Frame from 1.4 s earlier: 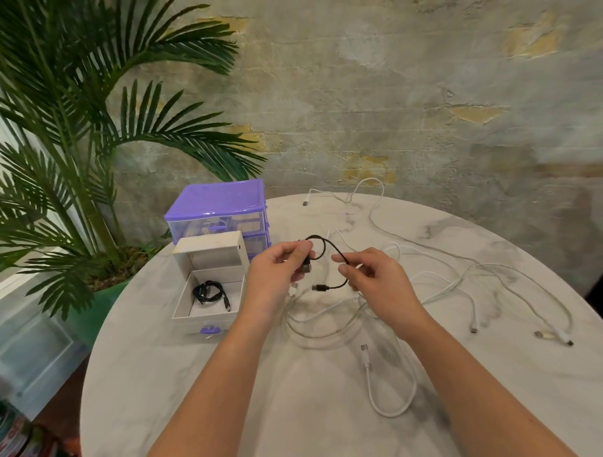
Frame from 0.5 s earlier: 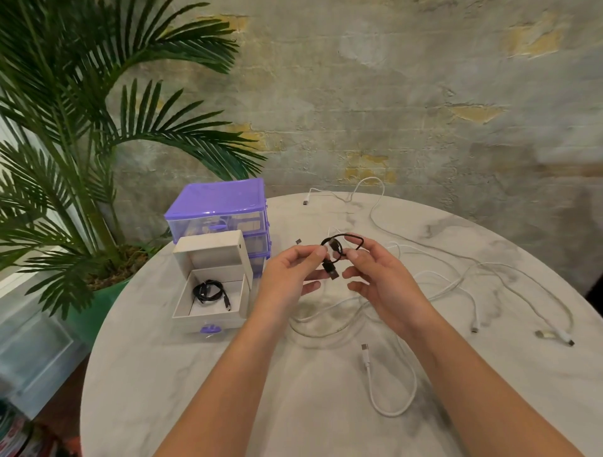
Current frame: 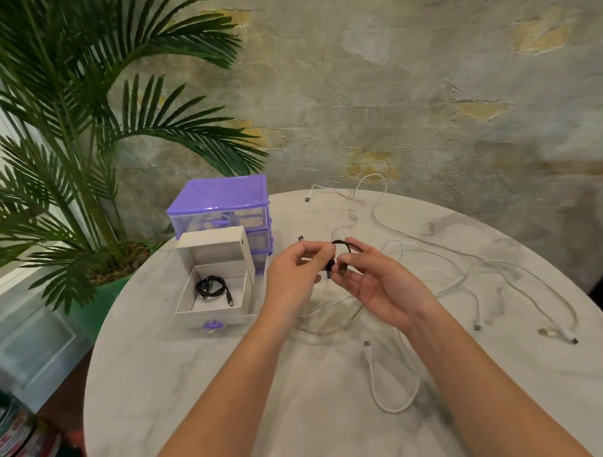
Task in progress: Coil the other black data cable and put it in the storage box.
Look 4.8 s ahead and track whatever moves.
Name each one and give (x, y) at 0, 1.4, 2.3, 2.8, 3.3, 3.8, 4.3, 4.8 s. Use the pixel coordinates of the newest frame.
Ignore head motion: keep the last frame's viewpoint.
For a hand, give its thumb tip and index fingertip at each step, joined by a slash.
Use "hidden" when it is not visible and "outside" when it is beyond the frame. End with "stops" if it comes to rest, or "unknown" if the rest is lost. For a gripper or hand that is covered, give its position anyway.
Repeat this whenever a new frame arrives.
short black USB cable: (336, 253) (338, 266) (338, 257) (337, 259) (334, 257) (332, 255) (329, 255) (327, 257)
left hand: (331, 244)/(333, 243) (330, 255)/(333, 236) (325, 254)/(328, 249) (327, 252)/(328, 250) (327, 251)/(329, 248) (323, 251)/(323, 246) (318, 238)/(328, 245) (310, 240)/(325, 247)
right hand: (342, 260)/(337, 241) (348, 252)/(342, 247) (352, 254)/(352, 253) (348, 255)/(338, 252) (337, 251)/(329, 252) (328, 284)/(330, 261) (331, 277)/(329, 260) (333, 274)/(329, 250)

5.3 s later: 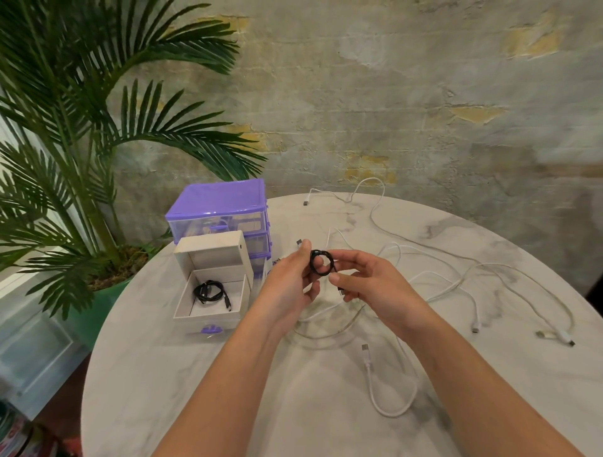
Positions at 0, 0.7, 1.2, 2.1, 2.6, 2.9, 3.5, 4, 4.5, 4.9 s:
short black USB cable: (322, 263) (325, 261) (331, 264) (335, 266) (338, 264) (338, 264) (339, 263) (334, 259) (334, 256) (337, 262)
left hand: (310, 239)/(324, 254) (316, 247)/(325, 244) (322, 256)/(328, 254) (325, 259)/(330, 261) (327, 261)/(331, 260) (324, 262)/(329, 259) (326, 262)/(331, 259) (322, 260)/(327, 259) (322, 256)/(328, 254) (326, 259)/(331, 244)
right hand: (329, 277)/(325, 254) (337, 269)/(329, 255) (342, 269)/(338, 259) (347, 271)/(339, 265) (338, 268)/(337, 262) (338, 261)/(335, 267) (340, 261)/(341, 254) (333, 259)/(341, 247) (336, 256)/(329, 264) (340, 258)/(340, 261)

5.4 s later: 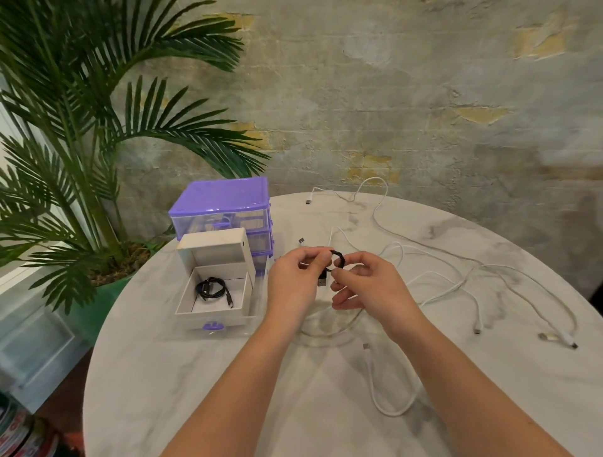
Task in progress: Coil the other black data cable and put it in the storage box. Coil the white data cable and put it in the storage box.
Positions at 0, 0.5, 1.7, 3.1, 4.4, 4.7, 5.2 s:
short black USB cable: (333, 262) (326, 262) (208, 283) stops
white USB cable: (403, 354) (403, 354) (403, 354) (403, 354) (370, 294) (362, 260) (370, 235)
left hand: (327, 250)/(333, 248) (320, 243)/(322, 237) (189, 288)/(179, 275) (369, 300)/(362, 290) (307, 239)/(315, 243) (313, 245)/(313, 251) (331, 253)/(333, 260)
right hand: (333, 271)/(333, 265) (333, 261)/(330, 254) (216, 268)/(226, 280) (396, 278)/(399, 271) (355, 291)/(362, 284) (366, 256)/(364, 261) (383, 220)/(375, 211)

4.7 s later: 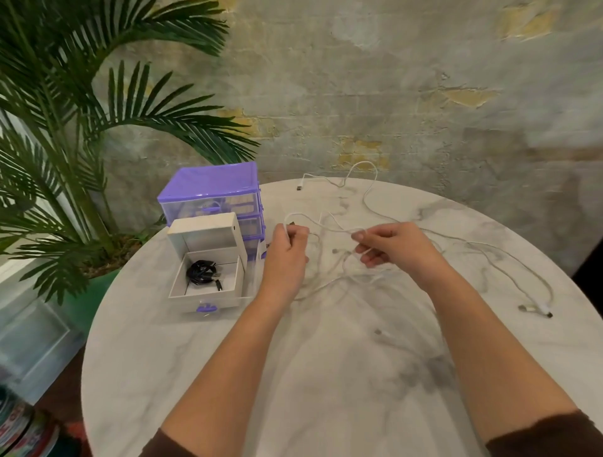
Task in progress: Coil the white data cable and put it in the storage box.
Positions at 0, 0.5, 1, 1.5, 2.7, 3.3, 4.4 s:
white USB cable: (347, 232) (352, 208) (329, 219) (333, 243) (341, 249) (347, 257) (315, 228)
left hand: (303, 226)/(304, 233) (321, 233)/(323, 241) (324, 237)/(331, 248) (304, 226)/(314, 236) (302, 223)/(290, 236) (335, 278)/(311, 259) (256, 199)/(265, 226)
right hand: (355, 236)/(353, 241) (370, 200)/(363, 190) (342, 223)/(336, 214) (351, 239)/(344, 249) (356, 253)/(357, 258) (371, 255)/(370, 259) (321, 232)/(319, 239)

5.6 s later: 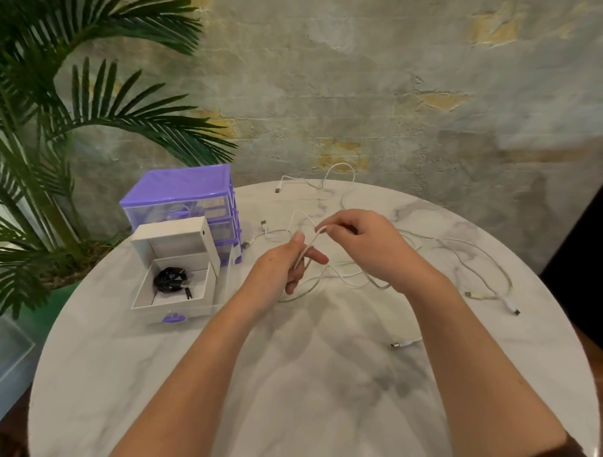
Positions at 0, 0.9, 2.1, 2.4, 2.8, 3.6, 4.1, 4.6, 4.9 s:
white USB cable: (313, 241) (284, 236) (304, 243) (294, 244) (291, 246) (291, 246) (285, 244) (293, 246) (307, 247)
left hand: (300, 232)/(324, 259) (264, 218)/(279, 228) (293, 229)/(320, 244) (286, 224)/(315, 244) (278, 225)/(299, 235) (276, 220)/(299, 228) (270, 221)/(298, 225) (287, 223)/(299, 245) (288, 243)/(303, 235)
right hand: (329, 224)/(315, 233) (304, 236)/(309, 266) (320, 221)/(315, 238) (311, 222)/(303, 227) (295, 236)/(282, 240) (301, 236)/(296, 243) (287, 230)/(286, 254) (303, 232)/(299, 235) (318, 232)/(325, 248)

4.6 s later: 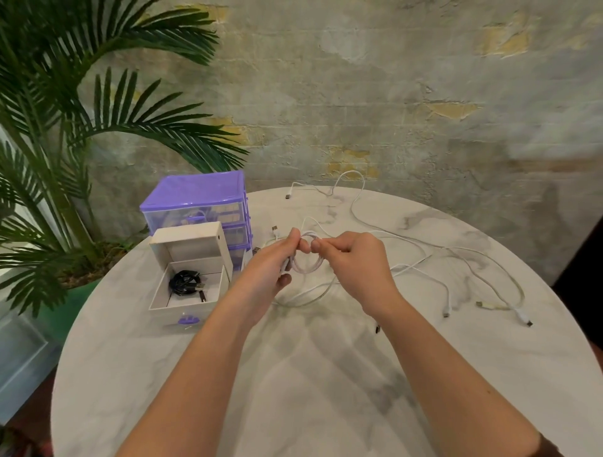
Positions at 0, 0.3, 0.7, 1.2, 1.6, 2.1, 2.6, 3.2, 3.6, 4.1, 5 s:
white USB cable: (306, 253) (319, 254) (317, 250) (315, 251) (317, 252) (302, 238) (285, 221) (309, 230) (314, 234) (307, 233) (272, 219)
left hand: (300, 229)/(312, 251) (301, 249)/(316, 241) (312, 246)/(316, 246) (314, 252)/(312, 253) (304, 242)/(317, 246) (291, 233)/(296, 230) (271, 219)/(280, 215) (296, 229)/(304, 224) (300, 230)/(306, 230) (291, 230)/(295, 223) (259, 219)/(266, 214)
right hand: (315, 238)/(312, 242) (330, 239)/(337, 255) (321, 239)/(319, 246) (325, 238)/(324, 242) (327, 235)/(322, 240) (316, 237)/(305, 226) (327, 252)/(320, 267) (336, 233)/(326, 230) (324, 239)/(310, 218) (301, 259)/(308, 239) (346, 275)/(336, 263)

